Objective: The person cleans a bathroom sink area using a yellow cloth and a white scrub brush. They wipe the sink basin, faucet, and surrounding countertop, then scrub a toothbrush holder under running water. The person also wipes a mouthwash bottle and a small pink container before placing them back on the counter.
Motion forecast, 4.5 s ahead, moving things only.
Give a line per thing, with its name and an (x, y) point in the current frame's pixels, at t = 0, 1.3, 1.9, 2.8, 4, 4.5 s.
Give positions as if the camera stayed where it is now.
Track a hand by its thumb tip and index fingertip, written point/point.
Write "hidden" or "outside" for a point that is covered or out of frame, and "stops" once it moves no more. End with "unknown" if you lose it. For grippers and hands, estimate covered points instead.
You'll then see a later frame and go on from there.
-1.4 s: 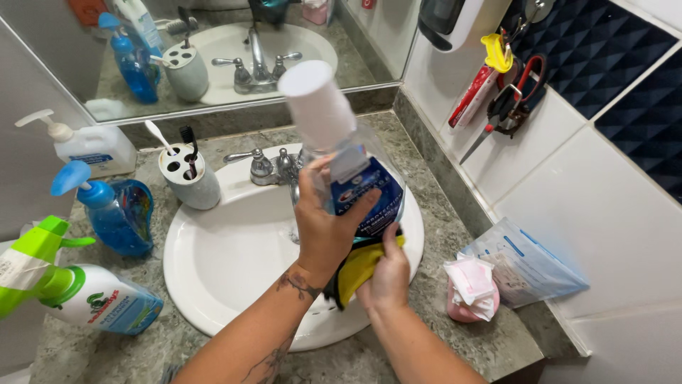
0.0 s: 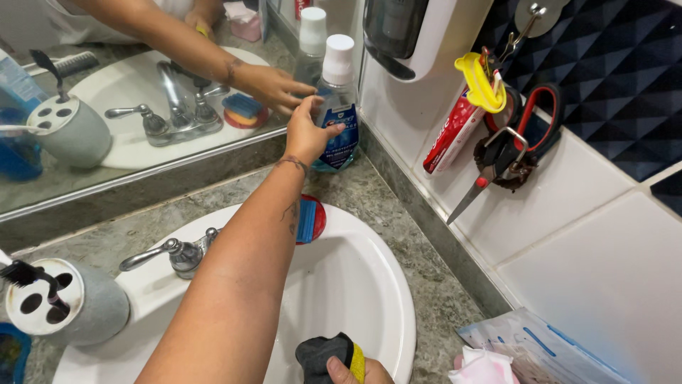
yellow and gray cloth: (328, 359) outside outside outside (348, 381) (371, 333)
small pink container: outside outside outside outside (292, 373) (317, 369)
bunch of pink-white packets: (482, 369) (498, 383) (458, 359) outside outside outside
left hand: (342, 128)/(322, 103) outside/(475, 342) (463, 366)/(459, 334) outside/(491, 373) outside/(241, 354) outside/(307, 347)
right hand: (332, 357)/(320, 355) outside outside outside (349, 334)/(315, 321) (363, 307)/(348, 284)

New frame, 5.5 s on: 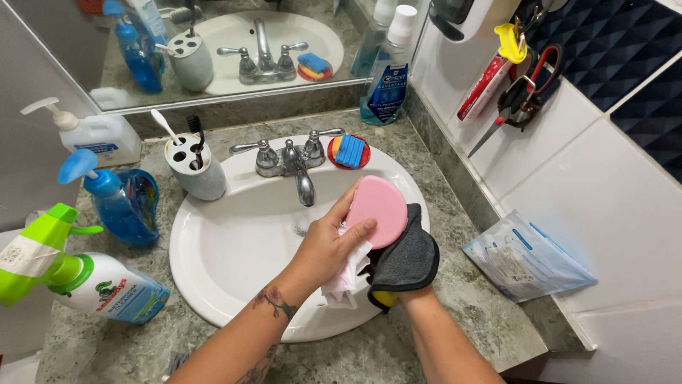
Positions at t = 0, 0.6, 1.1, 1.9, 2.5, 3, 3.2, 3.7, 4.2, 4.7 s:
yellow and gray cloth: (405, 262) (451, 290) (475, 270) stops
small pink container: (376, 211) (400, 200) (402, 141) (400, 122) stops
bunch of pink-white packets: (346, 275) (357, 241) (354, 185) (339, 157) (351, 183) (378, 187) (379, 187) (376, 188) (373, 183) (377, 181)
left hand: (374, 223)/(361, 183) (396, 205)/(392, 183) (371, 140)/(355, 136) (315, 110)/(342, 124) (331, 139)/(348, 160) (349, 149)/(352, 152) (367, 184)/(348, 176) (355, 186)/(368, 185) (347, 182)/(366, 179) (370, 176)/(371, 166)
right hand: (365, 238)/(392, 214) (457, 258)/(451, 235) (415, 144)/(412, 148) (414, 124)/(404, 142) (391, 176)/(373, 177) (387, 199)/(382, 187) (393, 195)/(390, 181) (394, 197)/(399, 183) (382, 198)/(387, 202) (380, 196)/(387, 174)

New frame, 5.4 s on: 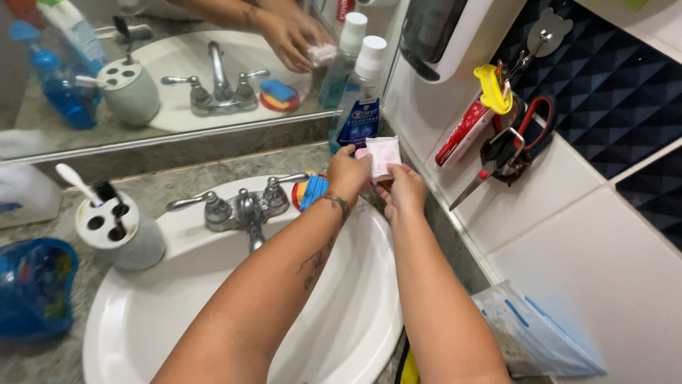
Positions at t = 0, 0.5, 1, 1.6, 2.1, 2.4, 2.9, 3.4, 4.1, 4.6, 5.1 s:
blue plastic zip bag: (531, 336) (531, 336) (531, 336) (517, 328) (405, 339) (372, 333) outside (351, 354) (441, 254) (432, 219) (412, 168)
left hand: (370, 155)/(354, 146) (378, 150)/(363, 147) (372, 142)/(359, 142) (437, 287)/(432, 249) (424, 317)/(413, 300) (366, 334)/(362, 318) (356, 381)/(342, 373) (324, 369)/(292, 371) (391, 186)/(374, 190) (383, 186)/(359, 149) (368, 175)/(350, 155)
right hand: (391, 166)/(394, 163) (397, 156)/(391, 162) (414, 283)/(418, 265) (562, 324)/(566, 323) (460, 318)/(459, 303) (409, 337)/(410, 323) (390, 370)/(403, 368) (383, 308)/(418, 294) (448, 291)/(442, 304) (435, 245)/(431, 248) (414, 190)/(415, 194)

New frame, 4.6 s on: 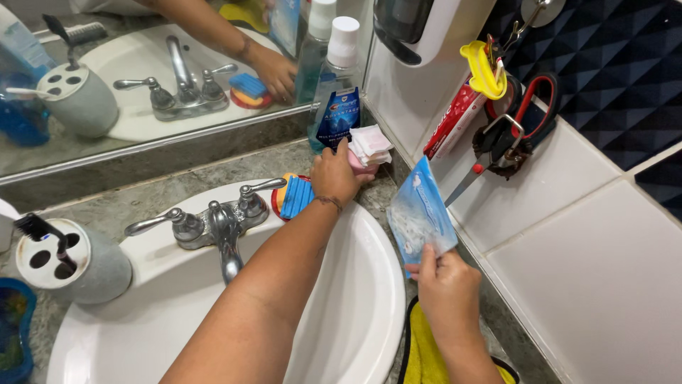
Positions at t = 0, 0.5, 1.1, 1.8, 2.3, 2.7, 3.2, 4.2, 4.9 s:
yellow and gray cloth: (424, 350) (424, 350) (424, 350) (457, 358) (383, 202) (540, 339) (463, 245) (476, 272) outside
small pink container: (363, 163) (359, 167) (353, 165) (361, 161) (331, 196) stops
bunch of pink-white packets: (370, 144) (361, 144) (352, 140) (365, 139) (359, 165) stops
blue plastic zip bag: (421, 215) (400, 159) (378, 105) (380, 138) stops
left hand: (372, 179)/(344, 141) (355, 168)/(336, 148) (346, 166)/(325, 146) (364, 163)/(342, 138) (360, 279)/(363, 266) (395, 326)/(398, 316) (395, 355)/(398, 346) (353, 378)/(355, 369) outside
right hand: (424, 245)/(421, 247) (403, 183)/(405, 187) (385, 132)/(397, 120) (429, 371)/(434, 343) (368, 205)/(369, 193) (552, 375)/(550, 354) (457, 268)/(458, 242) (479, 297)/(472, 270) outside

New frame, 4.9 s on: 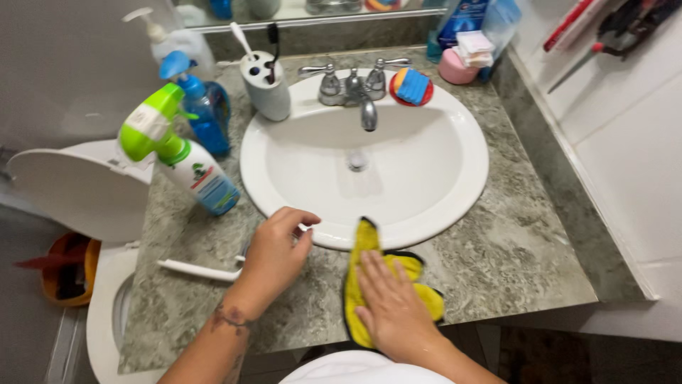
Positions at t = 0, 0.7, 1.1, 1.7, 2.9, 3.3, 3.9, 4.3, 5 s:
yellow and gray cloth: (382, 286) (381, 275) (329, 286) stops
white scrub brush: (205, 270) (208, 268) (342, 162) (448, 182) (513, 146) (511, 144) (499, 142) (497, 133) (510, 149)
left hand: (308, 232)/(315, 223) (253, 268)/(248, 236) (331, 176)/(336, 162) (403, 165)/(393, 141) (403, 213)/(398, 185) (368, 238)/(369, 219) (227, 182)/(142, 173) (227, 170)/(163, 155) (123, 138)/(136, 126)
right hand: (357, 307)/(361, 265) (376, 313)/(369, 282) (358, 276)/(360, 233) (470, 233)/(465, 210) (534, 188)/(518, 157) (519, 176)/(517, 155) (510, 170)/(514, 169) (504, 163)/(505, 150) (275, 122)/(298, 81)

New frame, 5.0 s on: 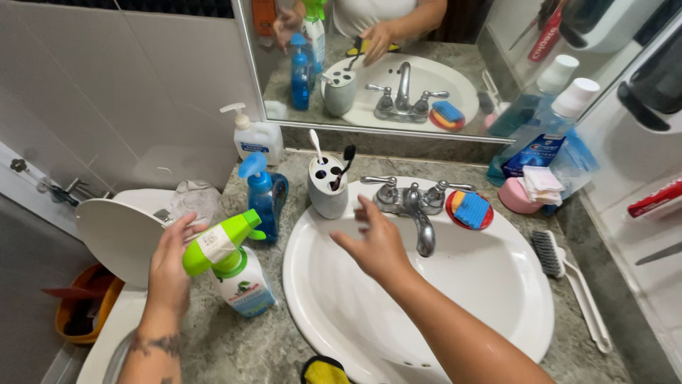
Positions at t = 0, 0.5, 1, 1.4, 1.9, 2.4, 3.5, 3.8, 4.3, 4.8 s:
gray toothbrush holder: (328, 187) (334, 187) (424, 310) (434, 298) (433, 294) (480, 319) stops
white and blue toothbrush: (317, 146) (320, 156) (389, 291) (402, 283) (396, 277) (391, 257) (397, 330) (391, 325) (389, 333) (384, 329)
black toothbrush: (344, 165) (351, 175) (451, 327) (462, 294) (438, 269) (495, 264) (389, 331) (438, 276) (409, 303) (379, 331)
chrome faucet handle: (438, 193) (438, 193) (438, 193) (438, 193) (438, 193) (438, 193) (450, 201) stops
left hand: (182, 233)/(196, 215) (284, 213)/(264, 181) (221, 188)/(209, 166) (401, 317)/(393, 285) (400, 280)/(400, 266) (401, 235)/(397, 223) (430, 264)/(432, 276) (434, 261)/(435, 283) (419, 251)/(427, 276) (423, 254)/(426, 278)
right hand: (334, 236)/(363, 196) (315, 204)/(351, 176) (418, 344)/(429, 286) (436, 326)/(435, 274) (439, 313)/(430, 266) (498, 263)/(492, 257) (456, 212)/(456, 207) (449, 254)/(451, 247) (430, 261)/(417, 262) (424, 253)/(415, 266)

